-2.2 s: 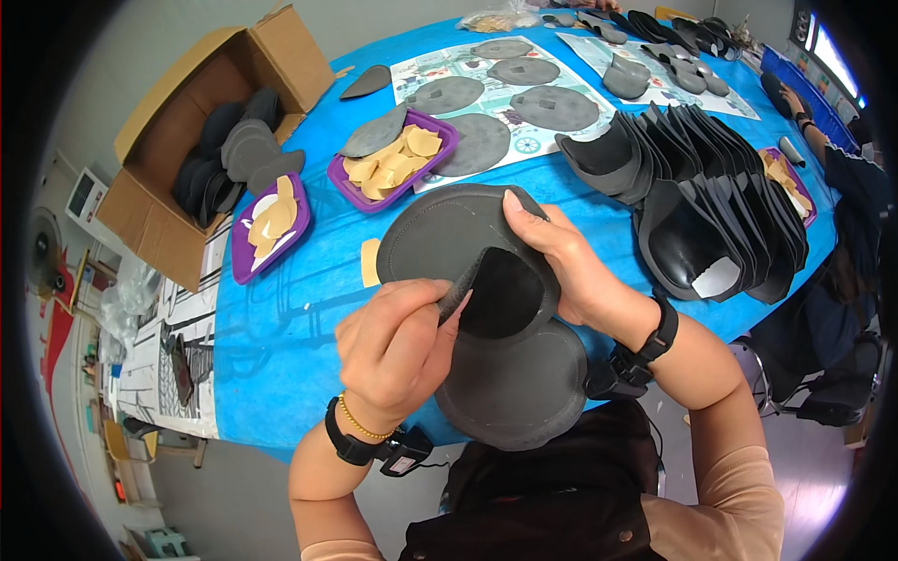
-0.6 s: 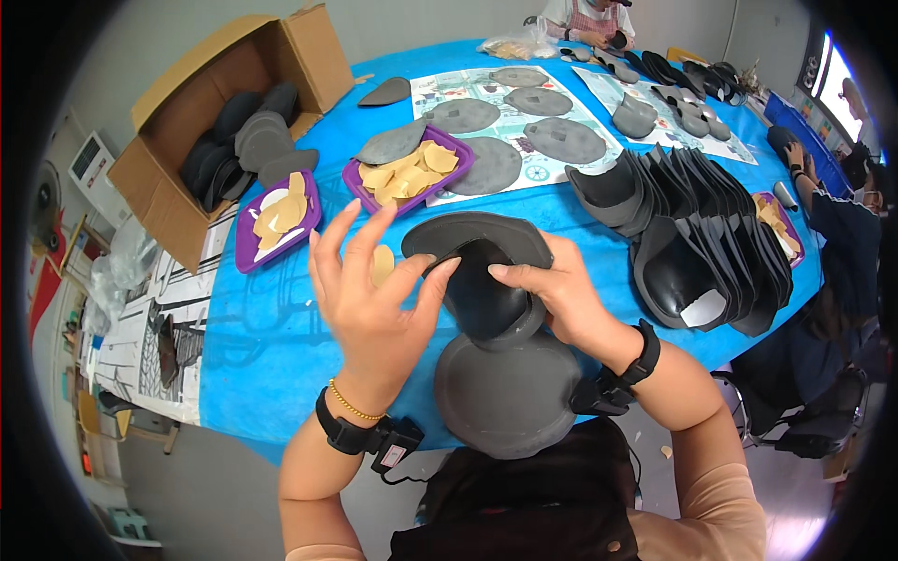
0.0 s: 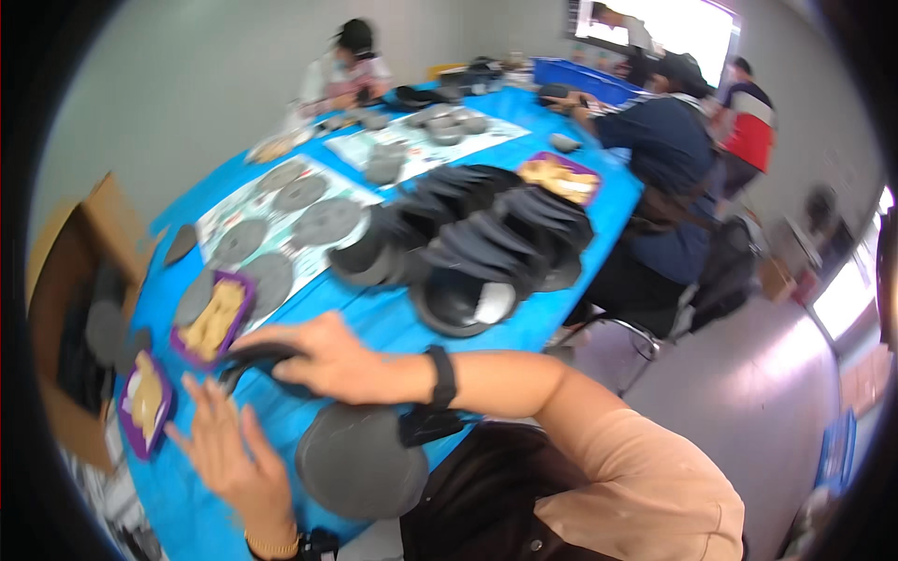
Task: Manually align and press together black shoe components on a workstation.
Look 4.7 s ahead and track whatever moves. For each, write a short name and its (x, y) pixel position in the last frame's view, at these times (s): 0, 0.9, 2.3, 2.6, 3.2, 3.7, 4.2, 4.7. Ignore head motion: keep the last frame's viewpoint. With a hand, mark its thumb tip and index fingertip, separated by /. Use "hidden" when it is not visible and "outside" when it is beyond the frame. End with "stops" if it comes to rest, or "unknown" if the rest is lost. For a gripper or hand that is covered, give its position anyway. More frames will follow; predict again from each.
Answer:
gray shoe piece with glossy black insert: (264, 365) (301, 348) (304, 367) (301, 347) (299, 346) (273, 338) (290, 342) (285, 362)
left hand: (240, 414)/(210, 381) (256, 390)/(238, 391) (321, 404)/(237, 372) (296, 391)/(221, 376) (263, 393)/(223, 372) (262, 390)/(271, 367) (291, 402)/(280, 372) (268, 403)/(281, 381)
right hand: (285, 373)/(247, 338) (324, 341)/(295, 318) (328, 335)/(300, 323) (333, 311)/(307, 296) (323, 307)/(297, 262) (306, 299)/(300, 239) (289, 406)/(284, 275) (301, 405)/(280, 288)

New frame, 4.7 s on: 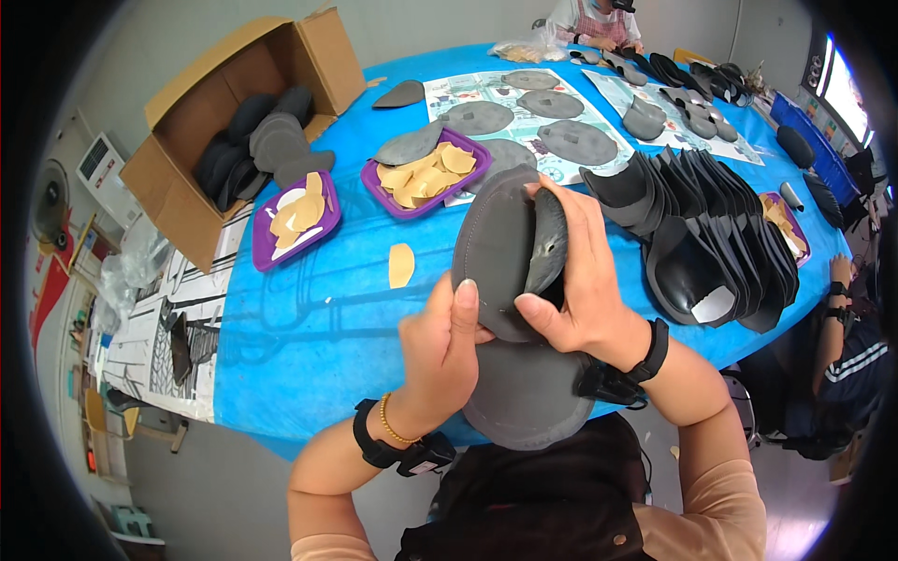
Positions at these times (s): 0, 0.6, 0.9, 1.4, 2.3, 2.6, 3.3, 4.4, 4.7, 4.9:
gray shoe piece with glossy black insert: (511, 252) (516, 249) (527, 252) (515, 249) (523, 245) (520, 250) (502, 239) (504, 276) (501, 270) (502, 263)
left hand: (467, 285)/(483, 269) (446, 268)/(488, 266) (469, 292)/(491, 271) (490, 313)/(492, 266) (489, 309)/(489, 277) (528, 334)/(500, 291) (474, 282)/(458, 260) (490, 291)/(480, 261) (483, 283)/(472, 259) (480, 278)/(467, 266)
right hand: (506, 303)/(546, 179) (588, 262)/(560, 166) (541, 314)/(562, 176) (486, 332)/(526, 201) (494, 328)/(508, 211) (515, 294)/(498, 226) (516, 315)/(545, 234) (526, 351)/(501, 264) (522, 336)/(497, 257) (516, 297)/(498, 268)

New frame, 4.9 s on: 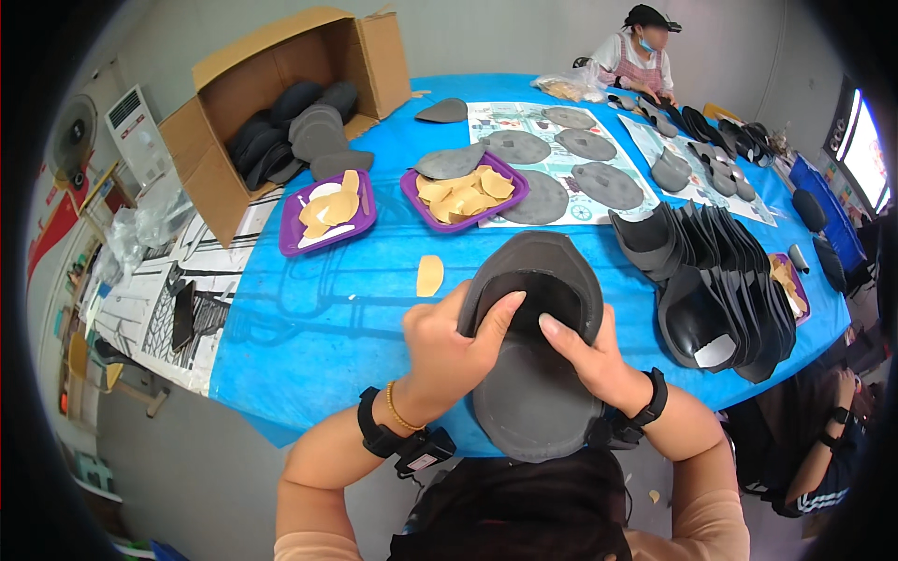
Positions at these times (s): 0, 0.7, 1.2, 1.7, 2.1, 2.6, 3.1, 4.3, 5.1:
gray shoe piece with glossy black insert: (535, 286) (530, 276) (527, 279) (514, 286) (519, 284) (520, 281) (521, 288) (567, 317) (519, 291)
left hand: (514, 297)/(502, 284) (518, 288)/(498, 272) (530, 304)/(528, 272) (509, 291)/(502, 272) (516, 290)/(502, 270) (515, 291)/(498, 286) (495, 298)/(477, 319) (546, 342)/(522, 262) (528, 316)/(515, 281)
right hand: (545, 319)/(528, 291) (543, 291)/(541, 282) (544, 294)/(552, 257) (526, 315)/(535, 251) (531, 316)/(543, 263) (544, 299)/(548, 250) (542, 292)/(557, 293) (555, 311)/(523, 375) (560, 284)/(534, 275)

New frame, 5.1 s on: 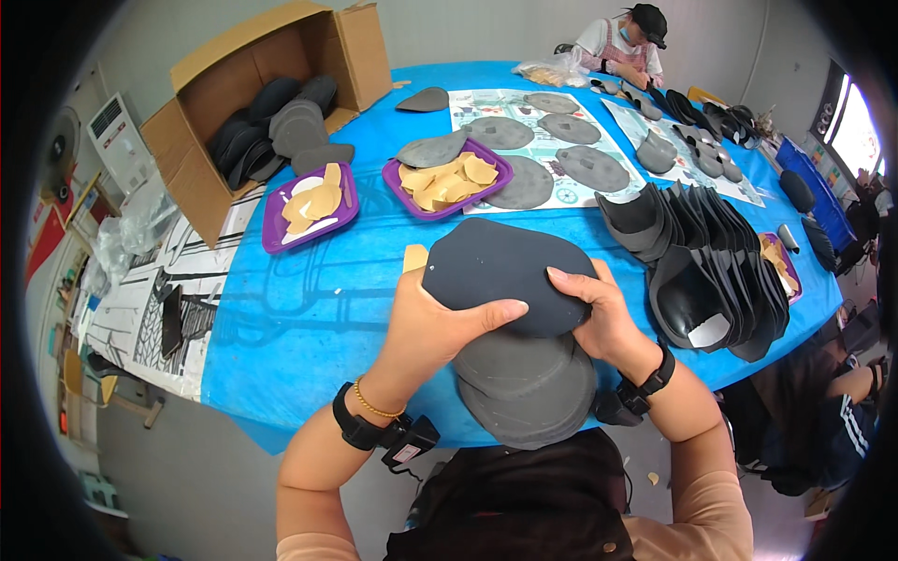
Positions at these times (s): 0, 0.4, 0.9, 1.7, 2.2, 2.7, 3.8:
gray shoe piece with glossy black insert: (508, 276) (503, 285) (495, 275) (486, 305) (502, 312) (499, 320) (532, 270)
left hand: (518, 302)/(503, 267) (505, 300)/(493, 273) (505, 304)/(495, 281) (555, 377)/(543, 262) (544, 346)/(556, 265) (544, 341)/(547, 276) (529, 317)/(492, 207)
right hand: (550, 268)/(522, 261) (549, 288)/(519, 278) (547, 273)/(514, 266) (537, 346)/(495, 316) (558, 365)/(514, 335) (541, 382)/(526, 349) (540, 300)/(523, 292)

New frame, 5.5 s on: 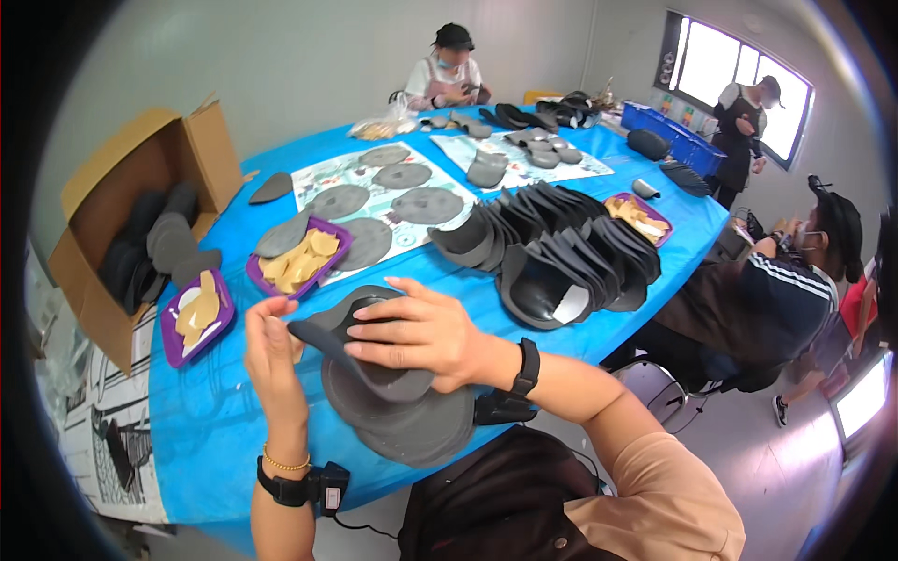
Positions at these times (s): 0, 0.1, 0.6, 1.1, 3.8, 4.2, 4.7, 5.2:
gray shoe piece with glossy black insert: (359, 345) (363, 346) (359, 336) (424, 203) (465, 231) stops
left hand: (262, 318)/(284, 301) (287, 317)/(322, 305) (325, 334)/(321, 310) (296, 316)/(310, 305) (422, 546)/(382, 503) (408, 543)/(389, 496) (374, 534)/(379, 495) (355, 511)/(378, 486)
right hand: (393, 371)/(356, 351) (406, 370)/(363, 356) (438, 360)/(375, 326) (452, 190)/(440, 170) (489, 363)/(478, 358) stops

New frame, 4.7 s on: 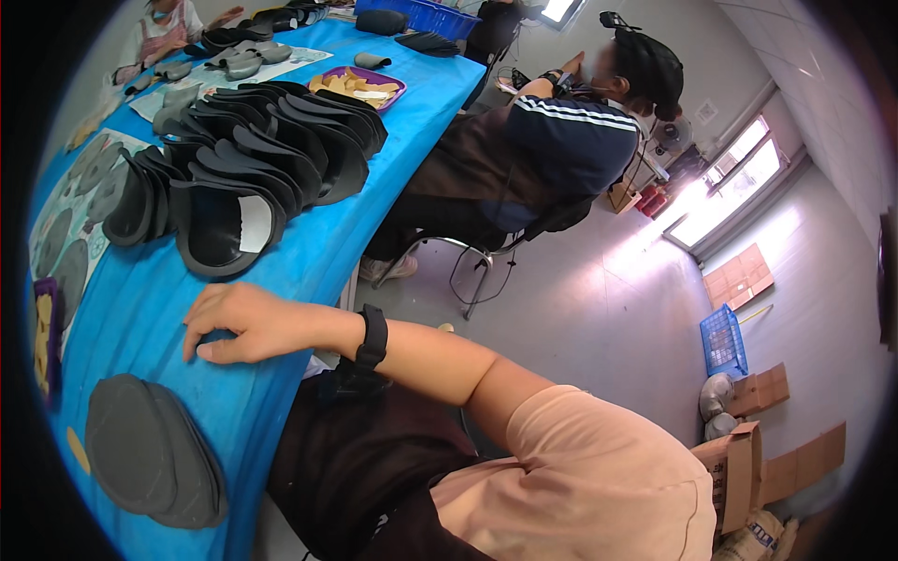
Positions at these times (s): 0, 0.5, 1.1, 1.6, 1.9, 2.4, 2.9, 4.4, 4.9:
stack of flat gray oval pieces: (154, 450) (154, 450) (154, 450) (154, 450) (154, 450) (154, 450) (154, 450) (183, 459) (178, 453)
left hand: outside outside outside (185, 553)/(204, 554) outside unknown
right hand: (206, 360)/(193, 359) (207, 361)/(194, 360) (206, 357)/(195, 357) (209, 358)/(197, 358) (192, 352)/(179, 355) (161, 391)/(146, 356) (156, 377)/(148, 353) (161, 263)/(134, 249) outside

